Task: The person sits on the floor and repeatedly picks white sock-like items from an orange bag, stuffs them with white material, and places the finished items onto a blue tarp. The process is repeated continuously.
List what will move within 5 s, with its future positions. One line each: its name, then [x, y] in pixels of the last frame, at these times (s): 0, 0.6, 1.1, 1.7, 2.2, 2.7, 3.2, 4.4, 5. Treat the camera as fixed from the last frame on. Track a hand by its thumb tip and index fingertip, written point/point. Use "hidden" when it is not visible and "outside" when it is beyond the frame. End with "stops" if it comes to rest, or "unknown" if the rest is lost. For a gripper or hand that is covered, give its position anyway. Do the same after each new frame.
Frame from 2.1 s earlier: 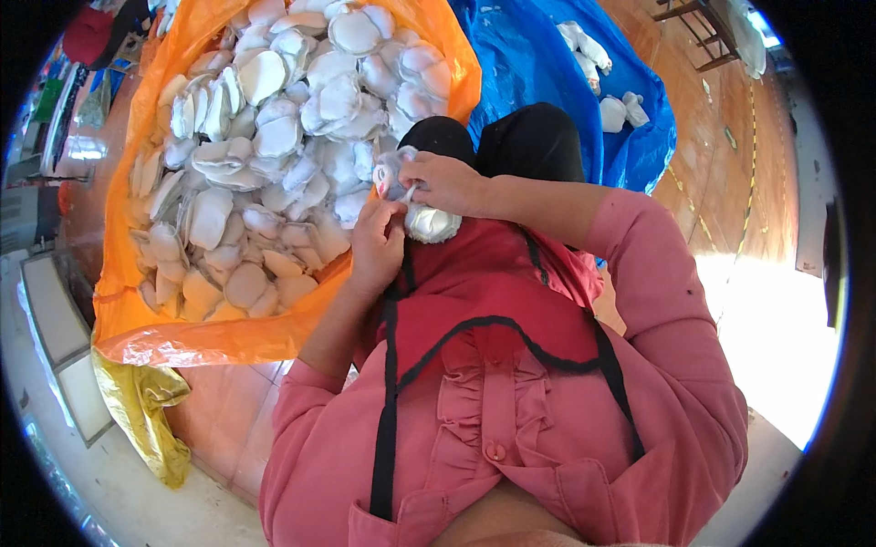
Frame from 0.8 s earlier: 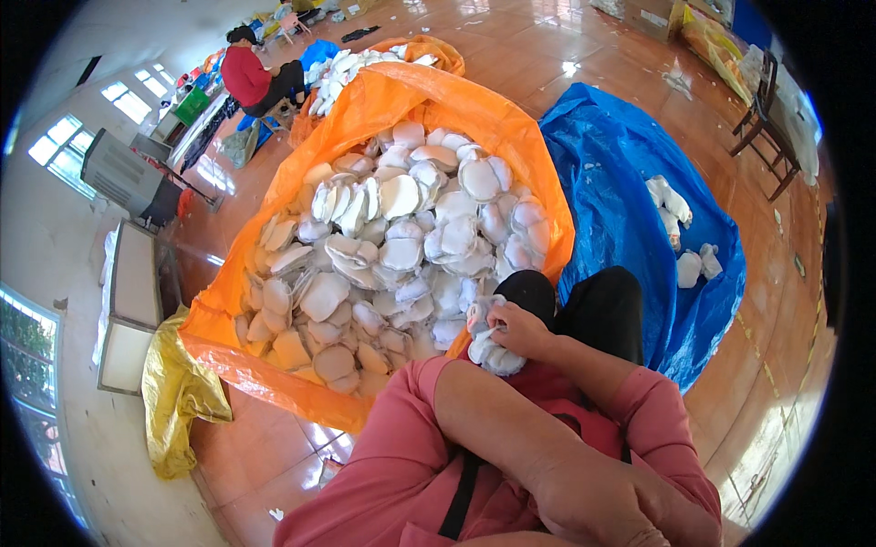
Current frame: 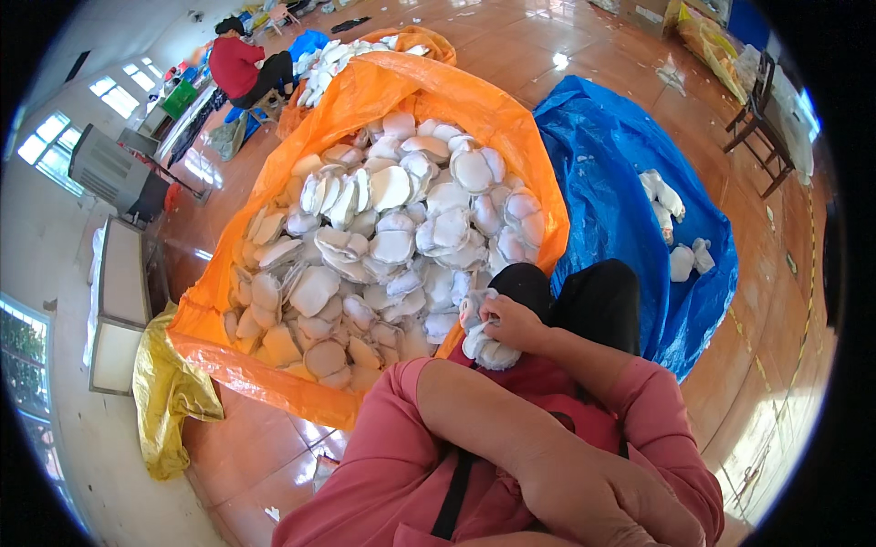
grey and white plush toy skin: [486, 335] [485, 338] [483, 340] [494, 337] [502, 333] [481, 306] [474, 316] [510, 356] [490, 337]
right hand: [488, 329]/[486, 318] [486, 338]/[484, 322] [487, 340]/[487, 332] [490, 330]/[493, 317] [492, 325]/[496, 312] [531, 320]/[508, 291] [493, 345]/[487, 311] [517, 349]/[520, 335] [516, 348]/[521, 340]

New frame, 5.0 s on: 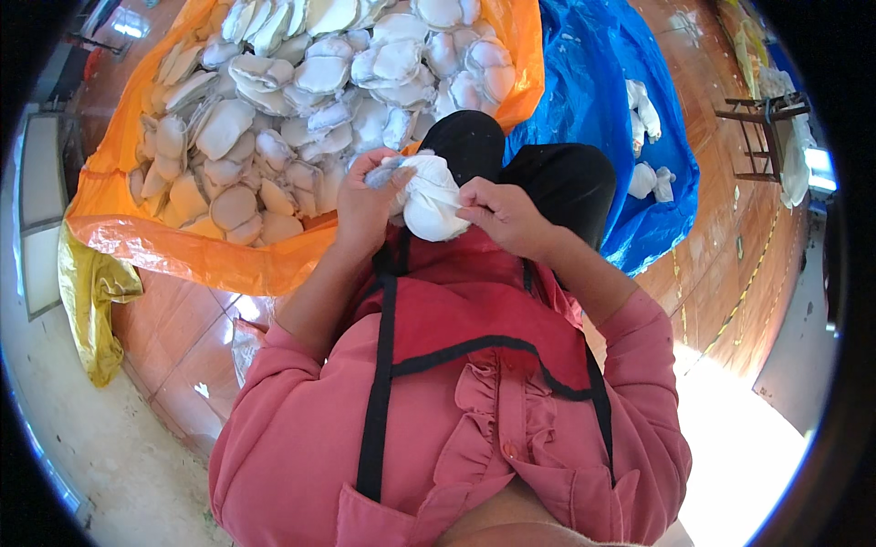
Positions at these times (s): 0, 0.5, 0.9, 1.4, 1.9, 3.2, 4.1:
grey and white plush toy skin: [427, 196] [424, 184] [425, 167] [415, 169] [442, 196] [433, 162] [444, 165]
left hand: [408, 172]/[396, 157] [414, 163]/[397, 150] [418, 137]/[398, 126] [378, 134]/[402, 134] [440, 202]/[431, 162] [407, 136]/[416, 128] [440, 180]/[436, 143]
right hand: [459, 216]/[466, 207] [441, 201]/[453, 182] [422, 197]/[444, 174] [436, 185]/[452, 165] [464, 209]/[460, 192] [472, 168]/[446, 125] [468, 140]/[464, 130]

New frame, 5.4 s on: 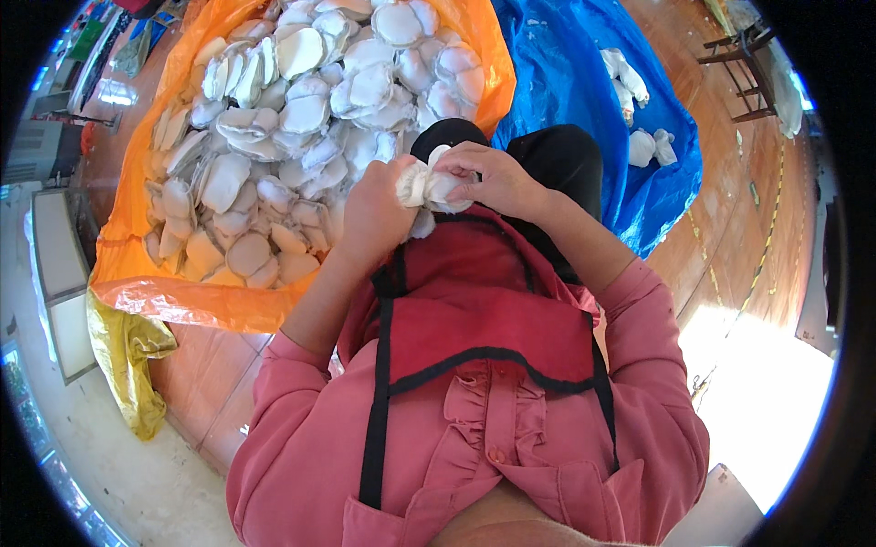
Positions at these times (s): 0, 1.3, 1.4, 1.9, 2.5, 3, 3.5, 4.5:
grey and white plush toy skin: [433, 187] [414, 216] [412, 216] [438, 215] [411, 210] [416, 218] [417, 216] [411, 202]
left hand: [411, 198]/[407, 160] [400, 223]/[392, 177] [399, 221]/[391, 177] [437, 219]/[417, 192] [395, 180]/[388, 165] [386, 181]/[391, 172] [388, 179]/[387, 172] [377, 175]/[383, 160]
right hand: [454, 199]/[436, 169] [448, 223]/[458, 199] [446, 215]/[455, 192] [438, 179]/[446, 169] [442, 204]/[442, 189] [445, 229]/[432, 194] [444, 212]/[453, 191] [471, 190]/[447, 170]

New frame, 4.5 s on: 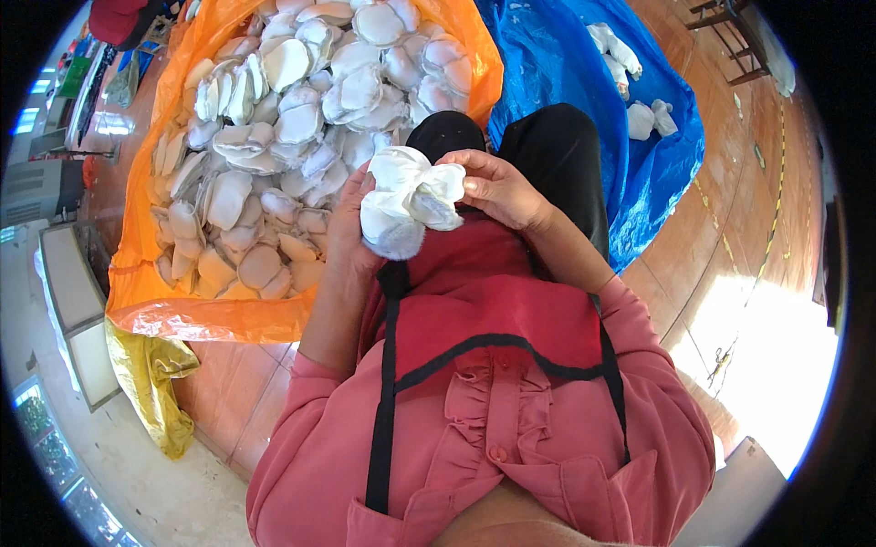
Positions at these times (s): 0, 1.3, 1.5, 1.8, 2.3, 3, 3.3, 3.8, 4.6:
grey and white plush toy skin: [408, 200] [388, 190] [397, 194] [417, 197] [417, 211] [436, 200] [448, 196] [458, 230] [457, 228]
left hand: [372, 176]/[377, 160] [348, 183]/[373, 163] [358, 190]/[388, 177] [394, 192]/[398, 178] [403, 204]/[406, 192] [415, 208]/[393, 171] [443, 237]/[427, 189] [408, 230]/[422, 192] [436, 230]/[423, 170]
right hand: [465, 181]/[439, 163] [433, 198]/[430, 174] [429, 197]/[431, 174] [436, 186]/[447, 178] [441, 207]/[437, 181] [459, 173]/[467, 167] [492, 152]/[468, 145] [467, 179]/[455, 168] [439, 156]/[424, 152]

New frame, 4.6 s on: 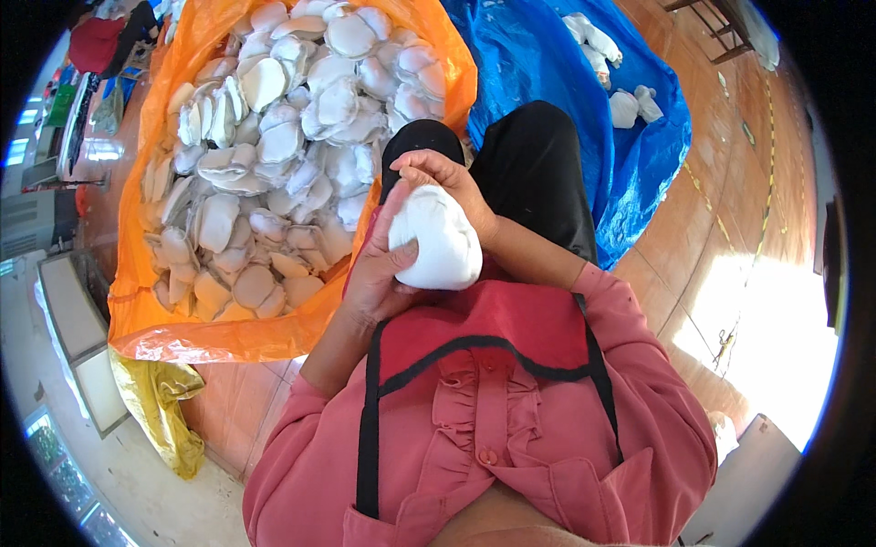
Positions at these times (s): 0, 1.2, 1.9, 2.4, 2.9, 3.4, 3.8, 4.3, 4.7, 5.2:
grey and white plush toy skin: [435, 239] [405, 212] [409, 219] [416, 212] [407, 207] [411, 213] [416, 208] [416, 212] [413, 193] [400, 179]
left hand: [412, 244]/[397, 184] [406, 219]/[379, 171] [416, 231]/[383, 175] [436, 238]/[388, 170] [422, 235]/[379, 164] [423, 240]/[401, 167] [425, 236]/[390, 164] [410, 213]/[384, 169] [401, 222]/[372, 159] [375, 202]/[361, 183]
right hand: [412, 168]/[397, 166] [420, 180]/[417, 194] [415, 176]/[419, 191] [419, 165]/[418, 183] [406, 177]/[417, 193] [409, 157]/[401, 180] [426, 152]/[408, 171] [430, 177]/[424, 196] [433, 199]/[433, 173] [439, 195]/[450, 144]

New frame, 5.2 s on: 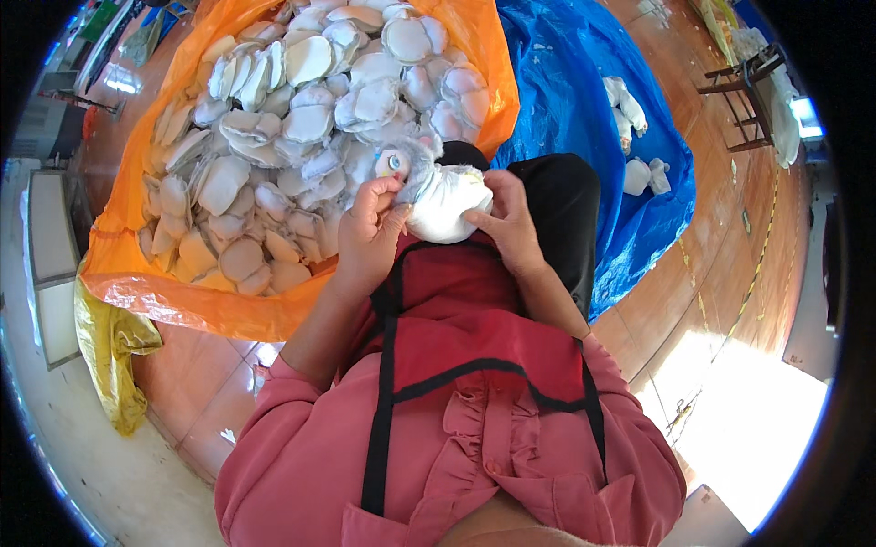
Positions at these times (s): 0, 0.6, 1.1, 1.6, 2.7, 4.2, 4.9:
grey and white plush toy skin: [433, 191] [445, 200] [447, 203] [447, 212] [392, 188] [664, 133] [664, 133]
left hand: [405, 207]/[397, 185] [447, 238]/[435, 205] [426, 227]/[404, 198] [446, 222]/[436, 199] [380, 178]/[400, 169] [334, 224]/[334, 220] [372, 207]/[358, 203]
right hand: [464, 217]/[484, 172] [452, 228]/[457, 203] [463, 226]/[472, 206] [464, 221]/[455, 192] [416, 213]/[411, 200] [588, 183]/[587, 178] [605, 190]/[602, 187]

